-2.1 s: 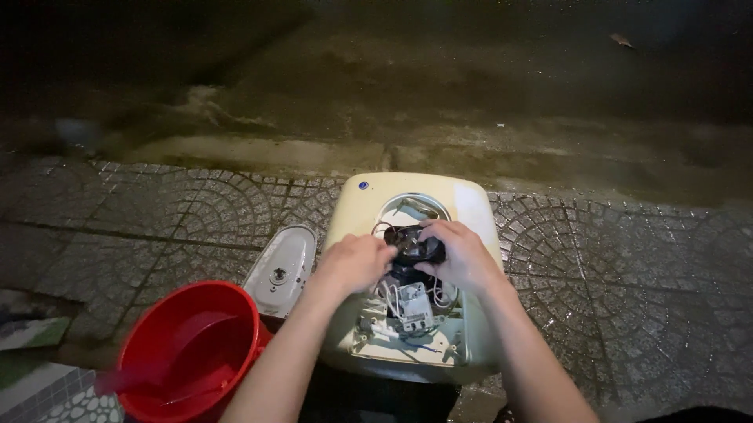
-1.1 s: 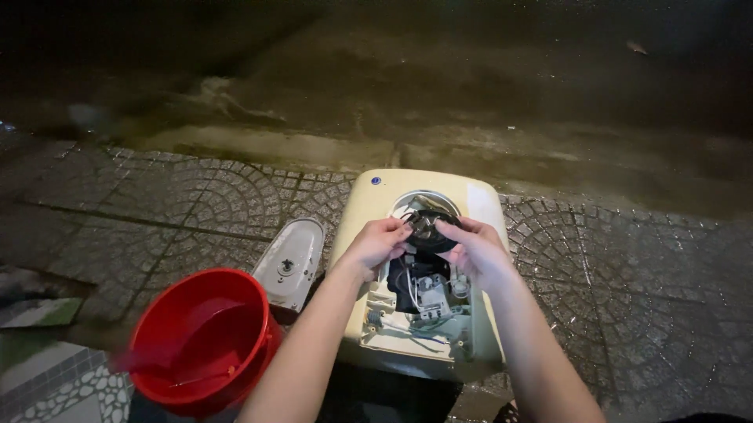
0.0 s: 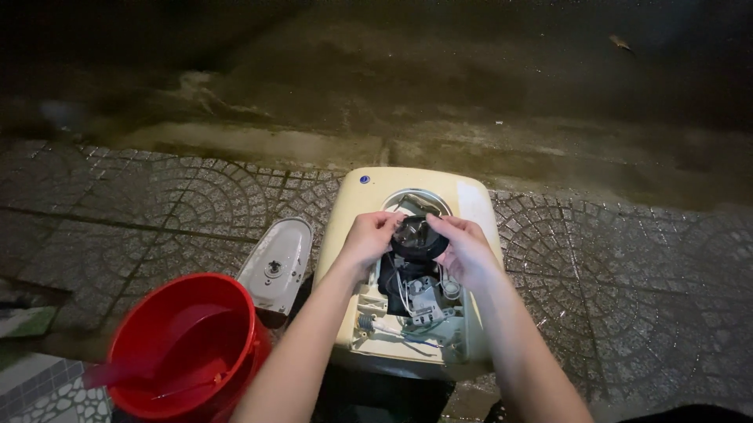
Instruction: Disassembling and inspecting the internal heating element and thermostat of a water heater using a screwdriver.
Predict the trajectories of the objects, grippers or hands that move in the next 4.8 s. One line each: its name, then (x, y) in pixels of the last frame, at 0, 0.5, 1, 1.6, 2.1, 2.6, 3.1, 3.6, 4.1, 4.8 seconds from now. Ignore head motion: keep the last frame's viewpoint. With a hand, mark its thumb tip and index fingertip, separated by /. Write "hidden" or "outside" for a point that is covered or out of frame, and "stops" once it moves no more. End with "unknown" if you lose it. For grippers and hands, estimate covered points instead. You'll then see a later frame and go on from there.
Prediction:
metal heating element with oval flange: (416, 235) (421, 241) (421, 249) (407, 249) (411, 255) (404, 254) (402, 250) (405, 246) (412, 248) (415, 249)
black oval rubber gasket: (419, 237) (422, 241) (424, 244) (407, 244) (412, 251) (404, 251) (404, 244) (407, 246) (412, 248) (415, 248)
left hand: (405, 214)/(407, 220) (404, 217)/(414, 210) (412, 229)/(418, 224) (413, 227)/(411, 217) (407, 223)/(413, 218) (408, 228)/(409, 220) (400, 221)/(405, 219) (405, 220)/(411, 218) (407, 222)/(410, 214) (405, 228)/(408, 215)
right hand: (428, 219)/(427, 221) (434, 223)/(432, 224) (430, 236)/(425, 226) (423, 223)/(421, 220) (418, 227)/(418, 224) (407, 224)/(408, 222) (402, 227)/(406, 219) (413, 227)/(415, 213) (422, 226)/(421, 217) (425, 226)/(424, 212)

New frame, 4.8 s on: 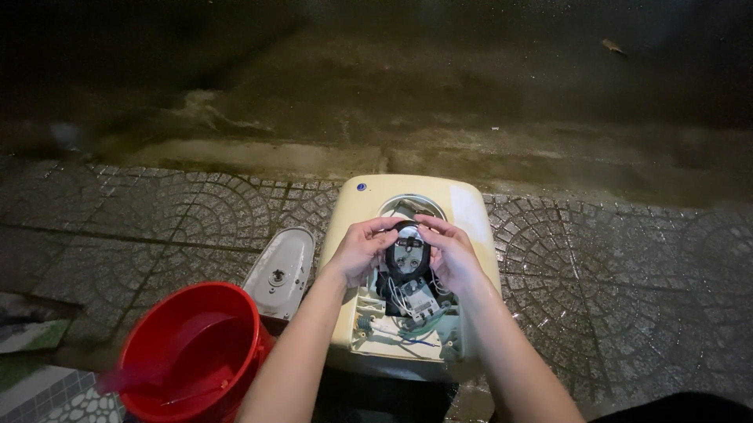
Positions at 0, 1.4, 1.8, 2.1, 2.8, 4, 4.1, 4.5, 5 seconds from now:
metal heating element with oval flange: (408, 251) (406, 243) (416, 232) (415, 234) (412, 233) (417, 234) (418, 233) stops
black oval rubber gasket: (408, 250) (406, 243) (415, 232) (414, 234) (412, 234) (420, 235) stops
left hand: (398, 232)/(401, 219) (399, 244)/(395, 215) (402, 247)/(395, 216) (405, 258)/(397, 220) (404, 252)/(396, 217) (402, 235)/(400, 210) (403, 233)/(403, 213) (398, 227)/(404, 209) (396, 228)/(398, 213)
right hand: (417, 229)/(416, 216) (423, 252)/(423, 216) (428, 242)/(433, 207) (427, 242)/(433, 208) (427, 244)/(431, 209) (424, 207)/(425, 204) (428, 206)/(429, 204) (429, 213)/(430, 204) (433, 213)/(434, 202)

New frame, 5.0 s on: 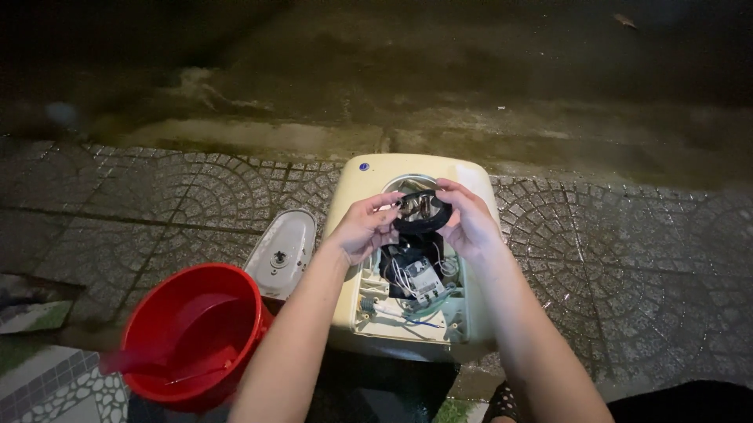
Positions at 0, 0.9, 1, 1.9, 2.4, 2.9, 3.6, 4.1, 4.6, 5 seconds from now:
metal heating element with oval flange: (420, 209) (415, 223) (419, 221) (420, 222) (416, 226) (417, 225) (418, 223) (421, 219) (415, 229) (423, 227)
black oval rubber gasket: (421, 211) (423, 222) (426, 220) (427, 218) (421, 222) (422, 222) (422, 220) (425, 216) (419, 228) (426, 227)
left hand: (399, 209)/(401, 194) (369, 210)/(377, 200) (376, 218)/(385, 205) (390, 255)/(392, 241) (399, 255)/(389, 244) (400, 255)/(384, 259) (403, 245)/(394, 223) (390, 279)/(379, 269) (406, 290)/(403, 270) (412, 295)/(397, 286)
right hand: (438, 194)/(439, 182) (416, 232)/(427, 197) (419, 234)/(428, 198) (429, 230)/(417, 201) (424, 233)/(411, 205) (427, 229)/(413, 201) (429, 228)/(422, 198) (430, 219)/(437, 195) (428, 230)/(440, 212) (435, 230)/(446, 211)

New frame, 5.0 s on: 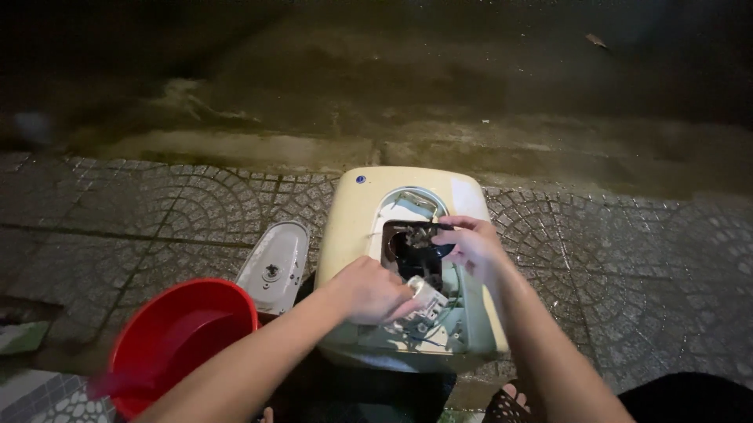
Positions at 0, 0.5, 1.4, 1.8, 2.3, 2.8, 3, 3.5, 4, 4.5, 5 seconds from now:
metal heating element with oval flange: (422, 239) (419, 215) (412, 225) (399, 222) (371, 233) (369, 211) (373, 194) (399, 188) (423, 221) (407, 226) (411, 223)
black oval rubber gasket: (426, 239) (422, 215) (412, 224) (396, 221) (344, 222) (323, 209) (322, 179) (397, 184) (423, 207) (406, 218) (411, 221)
left hand: (414, 307)/(398, 298) (437, 320)/(418, 297) (437, 250)/(416, 212) (400, 255)/(396, 199) (362, 240)/(341, 204) (360, 236)/(328, 193) (356, 223)/(327, 155) (430, 215)/(381, 159) (424, 196)/(419, 177) (401, 195)/(405, 189) (386, 186)/(393, 203)
right hand: (434, 242)/(444, 223) (430, 217)/(428, 193) (414, 223)/(417, 196) (414, 214)/(413, 188) (418, 258)/(414, 232) (416, 227)/(414, 198) (419, 219)/(425, 188) (440, 195)/(434, 157) (428, 193)/(421, 204) (414, 198)/(406, 193) (424, 187)/(413, 197)

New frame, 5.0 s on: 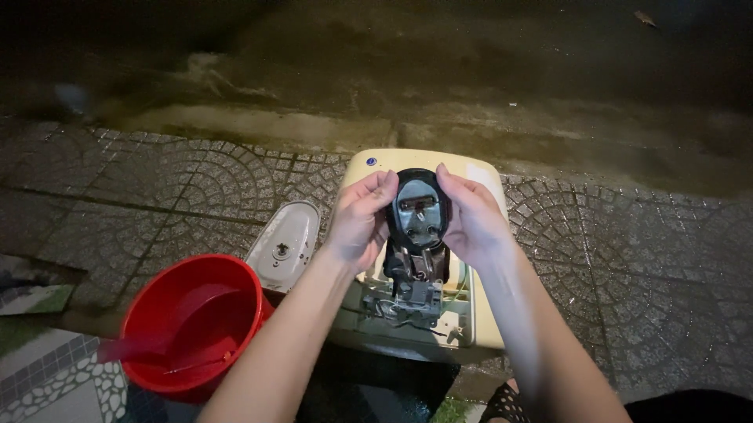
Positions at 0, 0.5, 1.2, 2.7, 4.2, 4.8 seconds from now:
metal heating element with oval flange: (418, 211) (419, 210) (417, 211) (438, 220) (429, 198) (421, 175)
black oval rubber gasket: (418, 209) (419, 208) (416, 208) (436, 210) (426, 187) (421, 162)
left hand: (392, 171)/(399, 189) (390, 165)/(396, 188) (391, 160)/(392, 188) (412, 241)/(411, 218) (405, 209)/(399, 173) (386, 192)/(377, 142)
right hand: (433, 174)/(422, 184) (434, 164)/(426, 175) (430, 166)/(423, 175) (460, 234)/(456, 218) (448, 209)/(454, 186) (439, 190)/(461, 146)

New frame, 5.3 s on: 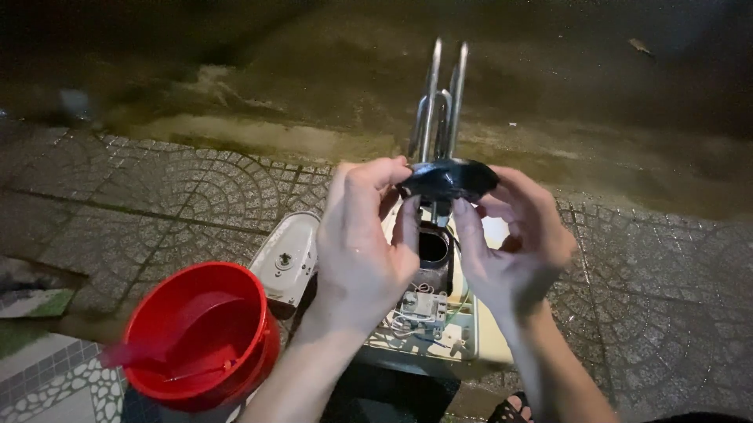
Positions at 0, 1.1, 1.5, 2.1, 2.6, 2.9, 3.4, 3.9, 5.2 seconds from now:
metal heating element with oval flange: (440, 165) (421, 199) (416, 237) (448, 182) (432, 182) (425, 188) (427, 195) (433, 203) (487, 177)
black oval rubber gasket: (447, 181) (410, 200) (418, 228) (455, 259) (432, 181) (429, 183) (429, 193) (439, 200) (501, 168)
left hand: (406, 201)/(398, 166) (389, 202)/(391, 186) (395, 224)/(405, 201) (434, 275)/(461, 237) (424, 209)/(385, 150) (434, 214)/(396, 164) (409, 197)/(395, 175) (396, 192)/(408, 188) (396, 231)/(401, 230)
right hand: (459, 196)/(494, 170) (447, 206)/(453, 177) (444, 202)/(429, 211) (477, 169)/(463, 170) (475, 168)/(457, 169) (466, 171)/(447, 174) (452, 181)/(448, 182) (454, 182)/(449, 178) (509, 155)/(513, 149)

